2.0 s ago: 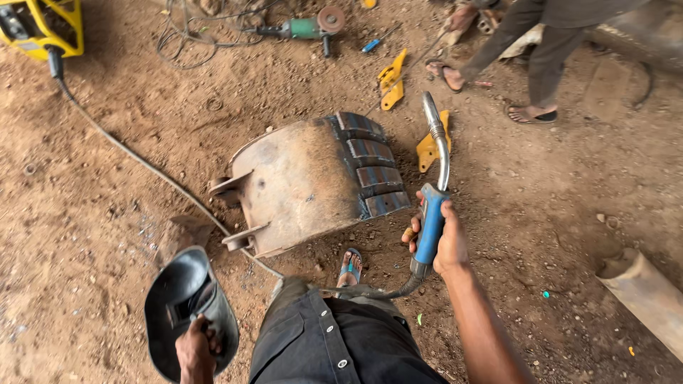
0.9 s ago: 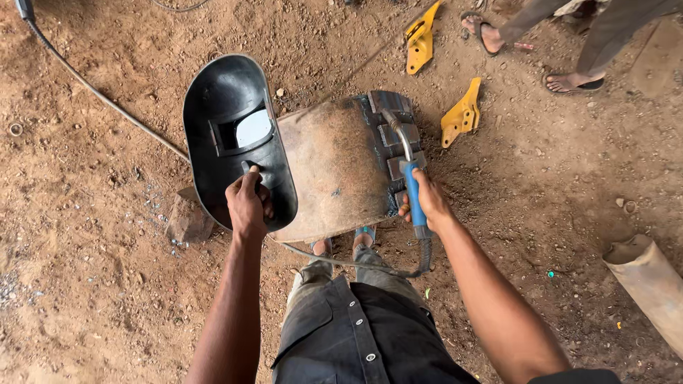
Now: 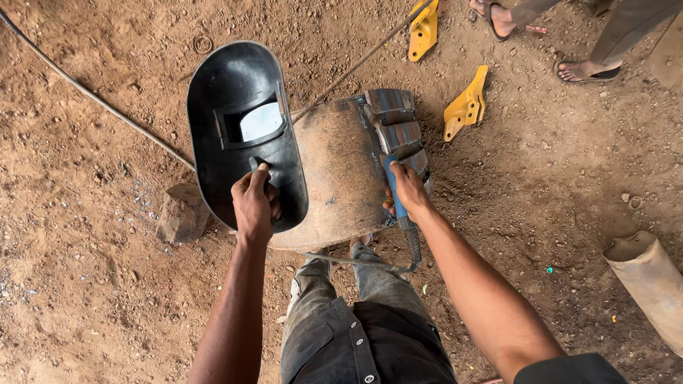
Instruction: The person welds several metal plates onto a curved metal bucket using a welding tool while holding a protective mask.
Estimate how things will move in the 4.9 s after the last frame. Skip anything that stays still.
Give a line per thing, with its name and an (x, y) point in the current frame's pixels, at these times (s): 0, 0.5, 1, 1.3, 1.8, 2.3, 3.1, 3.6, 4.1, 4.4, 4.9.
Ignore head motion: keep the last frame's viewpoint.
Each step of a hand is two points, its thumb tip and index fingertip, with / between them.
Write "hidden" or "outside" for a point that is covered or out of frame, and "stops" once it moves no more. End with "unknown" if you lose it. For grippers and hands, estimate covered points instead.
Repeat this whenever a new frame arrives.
black handheld welding mask: (246, 137) (254, 131) (310, 113) (366, 124) (369, 133) (360, 138) (279, 113) (333, 125) (373, 144) stops
blue-handled welding torch: (392, 171) (388, 166) (386, 170) (396, 216) (395, 219) (393, 218) (398, 190) (398, 191) (402, 223) stops
left hand: (262, 164)/(267, 185) (270, 159)/(277, 176) (313, 147)/(314, 158) (354, 158)/(343, 172) (358, 167)/(342, 184) (350, 170)/(340, 188) (292, 144)/(292, 165) (329, 156)/(327, 168) (360, 175)/(348, 188) stops
right hand: (396, 164)/(392, 165) (391, 162)/(386, 170) (388, 162)/(386, 172) (387, 165)/(384, 176) (386, 166)/(384, 178) (386, 167)/(384, 178) (403, 188)/(396, 195) (404, 187)/(397, 198) (403, 192)/(395, 199) stops

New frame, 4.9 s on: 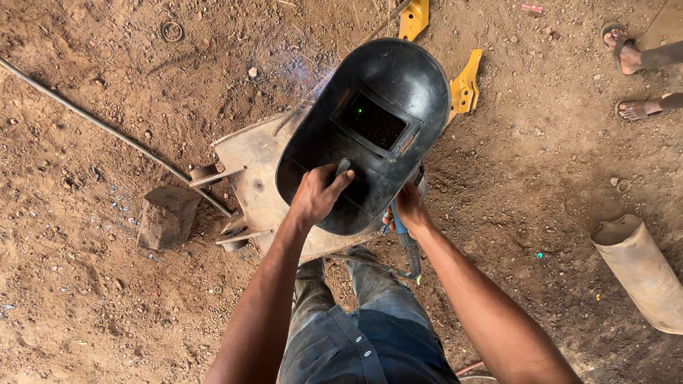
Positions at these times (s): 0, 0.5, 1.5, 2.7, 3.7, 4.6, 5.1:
black handheld welding mask: (363, 137) (364, 137) (365, 133) (259, 108) (288, 110) (352, 137) (351, 140)
blue-handled welding torch: (397, 213) (397, 215) (395, 213) (397, 188) (360, 189) hidden hidden
left hand: (352, 172)/(339, 186) (354, 171)/(343, 187) (355, 168)/(343, 184) (277, 140)/(287, 159) (297, 146)/(296, 169) (338, 172)/(320, 187) (337, 174)/(322, 189)
right hand: (400, 184)/(392, 192) (399, 182)/(389, 191) (401, 185)/(389, 193) (402, 184)/(395, 188) (362, 202)/(364, 200) (358, 191)/(360, 189) (364, 195)/(369, 186)

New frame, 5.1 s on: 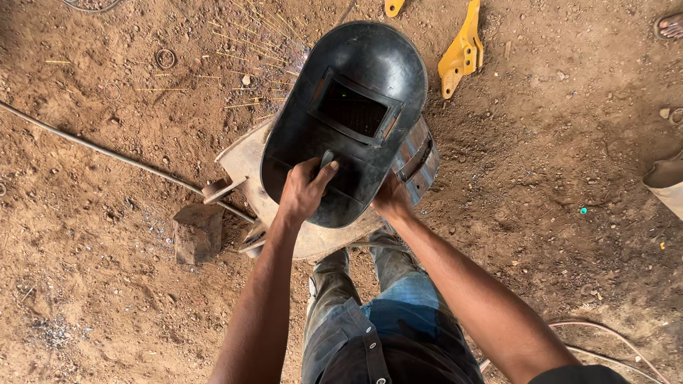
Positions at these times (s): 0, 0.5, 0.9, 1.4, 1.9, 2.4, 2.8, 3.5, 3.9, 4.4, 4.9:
black handheld welding mask: (345, 124) (343, 126) (340, 127) (342, 125) (339, 126) (340, 126) (340, 126) (339, 127) (337, 128) (334, 129) (224, 131)
left hand: (336, 162)/(327, 179) (335, 162)/(327, 180) (333, 164)/(325, 181) (334, 163)/(327, 180) (332, 164)/(326, 182) (332, 163)/(324, 184) (332, 163)/(324, 183) (331, 165)/(324, 183) (330, 165)/(323, 183) (324, 166)/(319, 178) (237, 155)/(250, 177)
right hand: (377, 177)/(382, 167) (363, 177)/(377, 162) (382, 184)/(374, 196) (376, 177)/(381, 159) (378, 179)/(373, 188) (384, 185)/(376, 191) (379, 174)/(379, 162) (379, 176)/(375, 170) (380, 172)/(373, 183) (372, 168)/(373, 158) (358, 175)/(362, 175)

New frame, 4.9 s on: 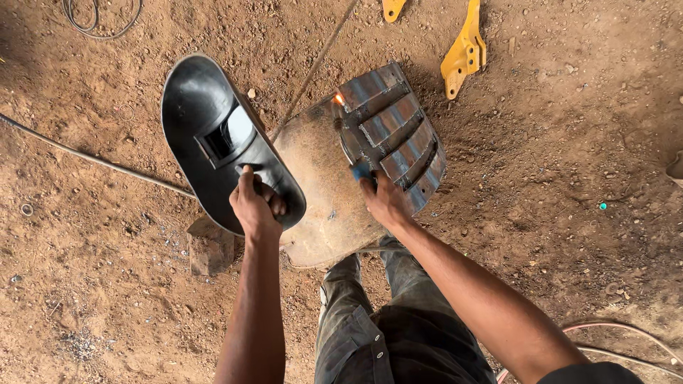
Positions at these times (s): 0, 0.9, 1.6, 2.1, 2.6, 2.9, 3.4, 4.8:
black handheld welding mask: (232, 146) (347, 132) (332, 137) (236, 176) (270, 168) (287, 160) (298, 158) (381, 169)
blue-handled welding torch: (362, 171) hidden hidden (384, 197) (395, 211) (416, 214) (431, 212) (433, 217)
left hand: (245, 169)/(258, 190) (342, 170)/(336, 188) (326, 175)/(325, 186) (248, 194)/(262, 212) (278, 187)/(288, 205) (295, 185)/(302, 207) (310, 185)/(317, 203) (373, 200)/(358, 216)
right hand: (365, 182)/(370, 181) (366, 185)/(367, 184) (367, 174)/(372, 165) (388, 209)/(390, 208) (401, 227)/(404, 218) (420, 213)/(419, 216) (437, 207)/(427, 211) (435, 205)/(433, 220)

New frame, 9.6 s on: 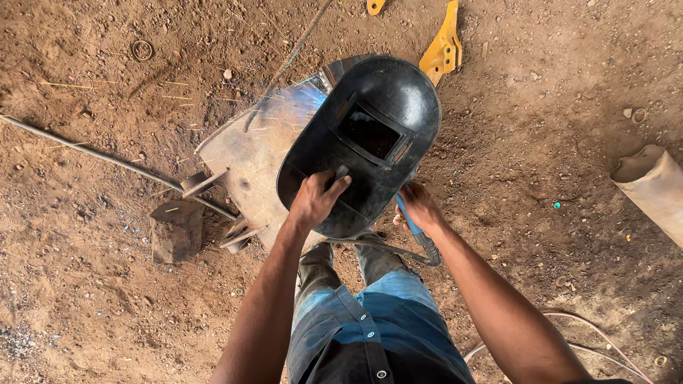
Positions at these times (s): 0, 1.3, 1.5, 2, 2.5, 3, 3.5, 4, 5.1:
black handheld welding mask: (359, 147) (357, 145) (356, 146) (357, 145) (357, 145) (357, 146) (355, 145) (356, 144) (250, 125)
blue-handled welding torch: (401, 202) (400, 198) (400, 197) (400, 197) (400, 197) (400, 196) (399, 195) (399, 195) (404, 184)
left hand: (348, 177)/(336, 191) (347, 176)/(335, 189) (347, 177)/(335, 192) (347, 175)/(335, 193) (348, 176)/(336, 193) (348, 176)/(335, 194) (346, 175)/(333, 193) (347, 175)/(333, 193) (266, 153)/(277, 174)
right hand: (399, 189)/(397, 196) (400, 181)/(398, 199) (397, 179)/(395, 197) (400, 181)/(399, 198) (398, 180)/(395, 195) (395, 185)/(394, 190) (397, 180)/(395, 194) (395, 182)/(394, 195) (408, 179)/(401, 185)

